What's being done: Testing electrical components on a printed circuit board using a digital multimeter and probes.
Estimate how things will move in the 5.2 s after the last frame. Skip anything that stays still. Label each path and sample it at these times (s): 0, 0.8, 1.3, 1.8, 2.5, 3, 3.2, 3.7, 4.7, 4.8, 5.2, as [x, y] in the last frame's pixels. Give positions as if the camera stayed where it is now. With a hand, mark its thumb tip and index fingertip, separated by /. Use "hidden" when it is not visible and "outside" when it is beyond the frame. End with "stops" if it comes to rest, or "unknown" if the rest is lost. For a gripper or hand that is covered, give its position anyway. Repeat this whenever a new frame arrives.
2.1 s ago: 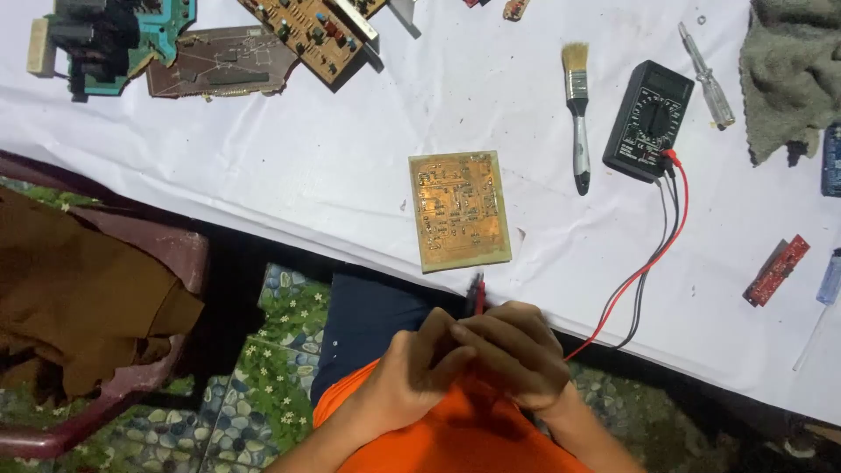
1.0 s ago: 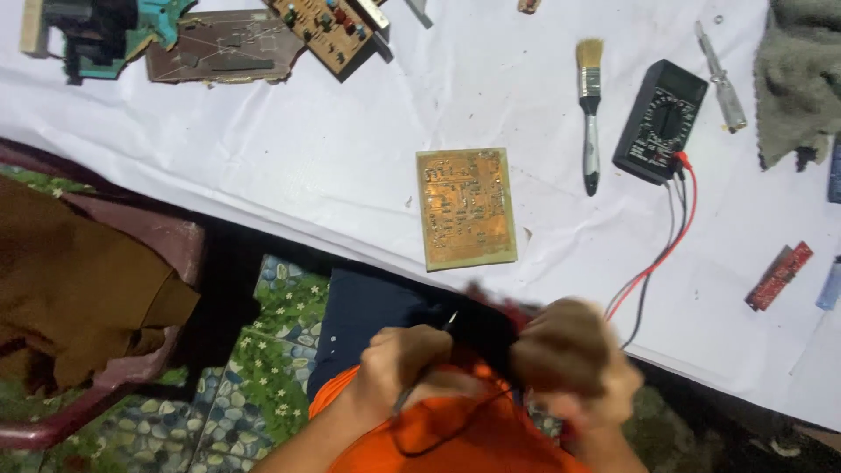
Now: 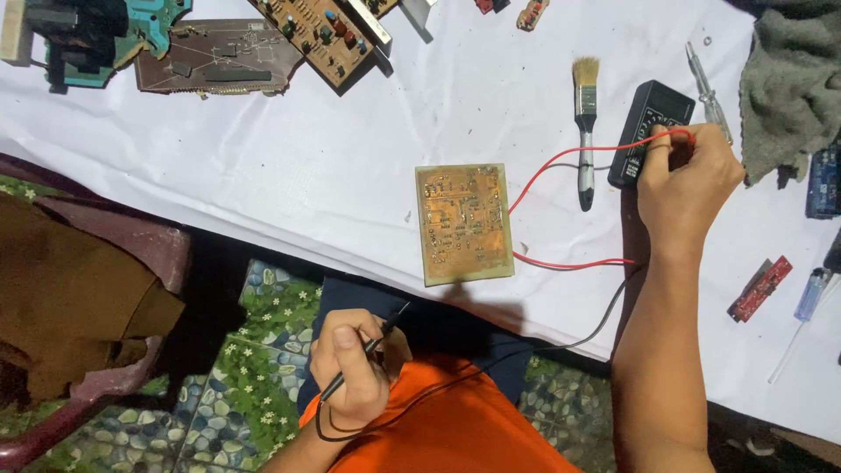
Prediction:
black multimeter probe: [365, 351] [373, 368] [369, 349] [395, 307] [389, 300] [383, 293] stops
red multimeter probe: [689, 138] [680, 131] [739, 186] [554, 273] [499, 256] [495, 257] [501, 256] [496, 259] [488, 259] stops
left hand: [339, 329]/[378, 333] [353, 343]/[391, 350] [372, 311]/[390, 340] [405, 259]/[408, 301] [391, 256]/[410, 288] [388, 249]/[402, 285] [398, 249]/[410, 287] [397, 247]/[405, 288] [390, 246]/[399, 287] stops
right hand: [664, 128]/[671, 145] [666, 134]/[663, 139] [750, 134]/[730, 132] [652, 225]/[545, 252] [486, 262]/[488, 258] [476, 270]/[469, 260] [485, 257]/[489, 254] [475, 263]/[481, 252] [476, 258]/[473, 255] [479, 257]/[476, 253] [474, 258]/[469, 254]

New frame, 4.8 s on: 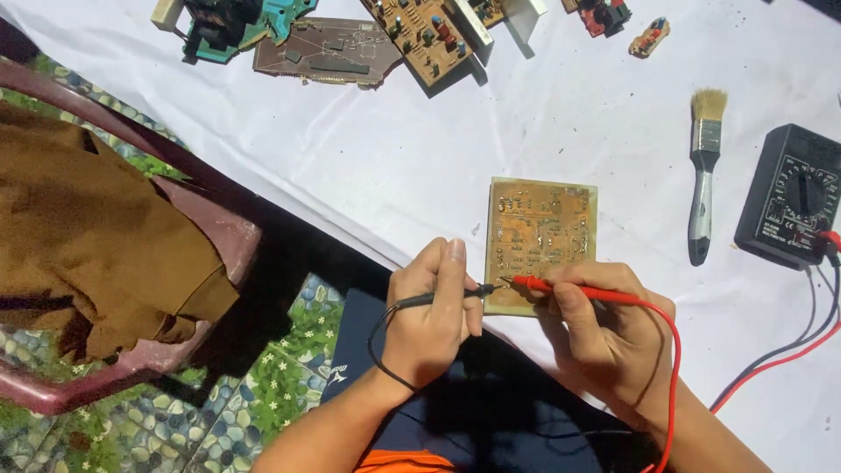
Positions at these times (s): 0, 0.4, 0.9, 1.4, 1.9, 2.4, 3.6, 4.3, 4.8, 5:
black multimeter probe: [444, 297] [441, 296] [444, 297] [442, 296] [443, 293] [451, 289] [452, 281] [472, 278] stops
red multimeter probe: [572, 289] [570, 288] [570, 289] [575, 289] [593, 285] [581, 287] [590, 281] stops
left hand: [459, 245]/[459, 296] [453, 245]/[457, 294] [458, 245]/[458, 298] [456, 244]/[458, 295] [456, 239]/[460, 290] [470, 239]/[458, 290] [468, 229]/[463, 282] [494, 229]/[482, 280] [489, 226]/[476, 279] [487, 226]/[475, 280]
right hand: [561, 285]/[557, 279] [555, 283]/[549, 278] [550, 287]/[543, 280] [558, 284]/[551, 280] [583, 279]/[577, 276] [560, 280]/[565, 269] [579, 270]/[574, 278] [573, 268]/[563, 270] [580, 271]/[574, 275] [586, 270]/[577, 275]

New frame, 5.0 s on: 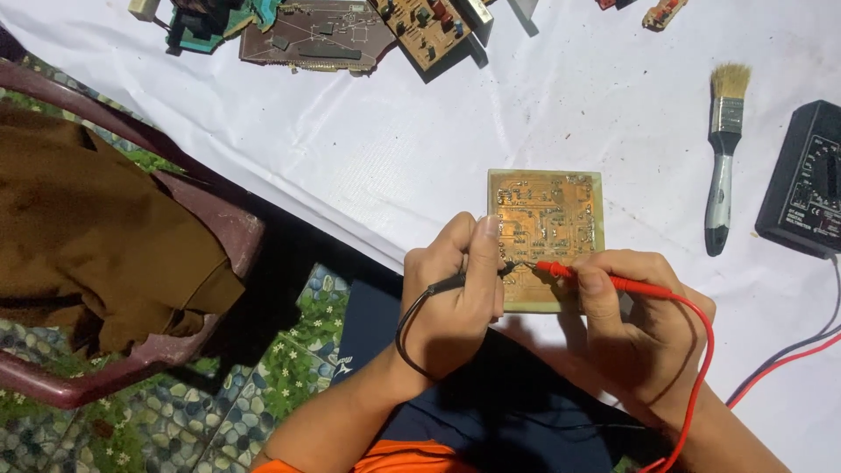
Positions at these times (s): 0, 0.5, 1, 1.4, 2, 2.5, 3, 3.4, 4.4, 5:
right hand: [595, 265]/[585, 270] [594, 261]/[586, 273] [595, 263]/[585, 272] [599, 264]/[588, 277] [596, 265]/[585, 277] [584, 274]/[585, 262] [597, 264]/[589, 273] [581, 277]/[582, 275] [589, 274]/[579, 287] [587, 272]/[581, 279]

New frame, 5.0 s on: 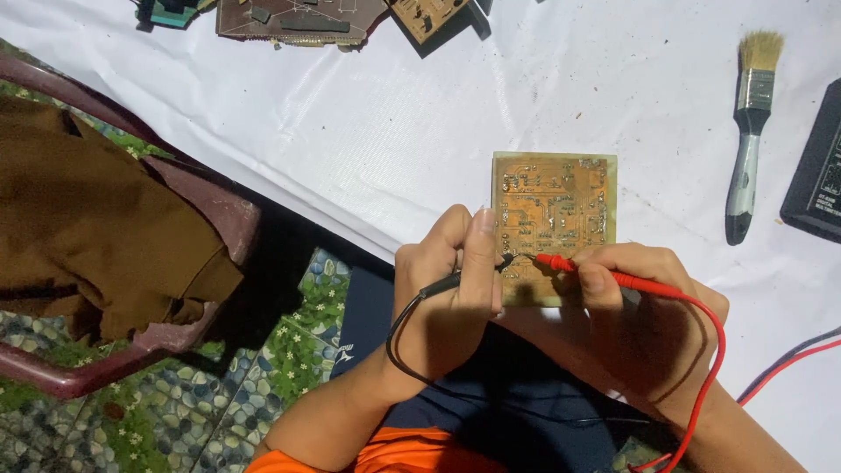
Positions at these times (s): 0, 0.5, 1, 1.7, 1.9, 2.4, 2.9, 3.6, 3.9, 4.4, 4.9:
left hand: [485, 211]/[478, 275] [485, 214]/[475, 277] [491, 216]/[480, 279] [492, 215]/[474, 279] [492, 215]/[477, 278] [494, 217]/[475, 276] [496, 216]/[474, 277] stops
right hand: [594, 264]/[588, 270] [594, 264]/[581, 277] [605, 263]/[596, 268] [605, 266]/[597, 274] [604, 262]/[589, 272] [608, 265]/[594, 273] [612, 263]/[599, 272] [612, 274]/[595, 287] [609, 281]/[594, 298] [601, 269]/[607, 315] [597, 267]/[590, 308]

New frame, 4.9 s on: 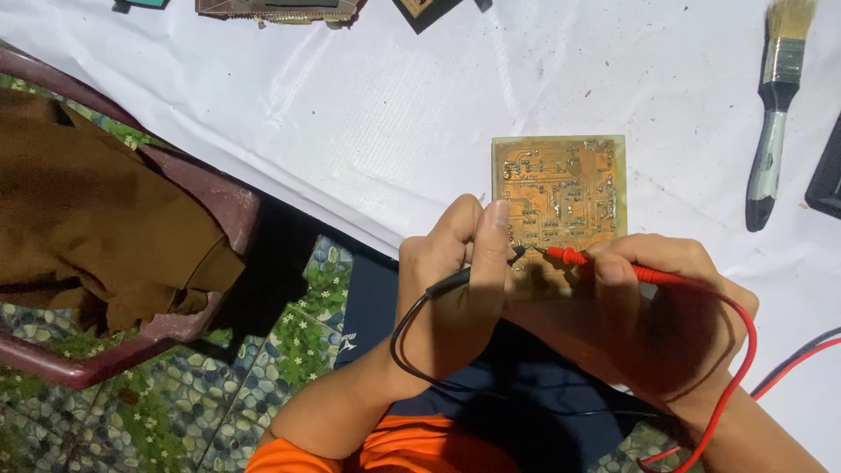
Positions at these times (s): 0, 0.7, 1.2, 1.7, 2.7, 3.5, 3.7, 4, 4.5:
black multimeter probe: [476, 272] [468, 272] [465, 273] [458, 271] [431, 154] [457, 158] stops
red multimeter probe: [620, 269] [621, 271] [622, 269] [689, 242] [624, 146] [615, 161] stops
left hand: [499, 210]/[472, 272] [489, 209]/[467, 269] [484, 212]/[467, 269] [479, 208]/[465, 267] [463, 83]/[478, 154] [486, 84]/[496, 162] stops
right hand: [605, 257]/[597, 299] [618, 255]/[602, 286] [616, 251]/[611, 251] [668, 223]/[635, 251] [614, 129]/[595, 142] [602, 143]/[591, 158] stops

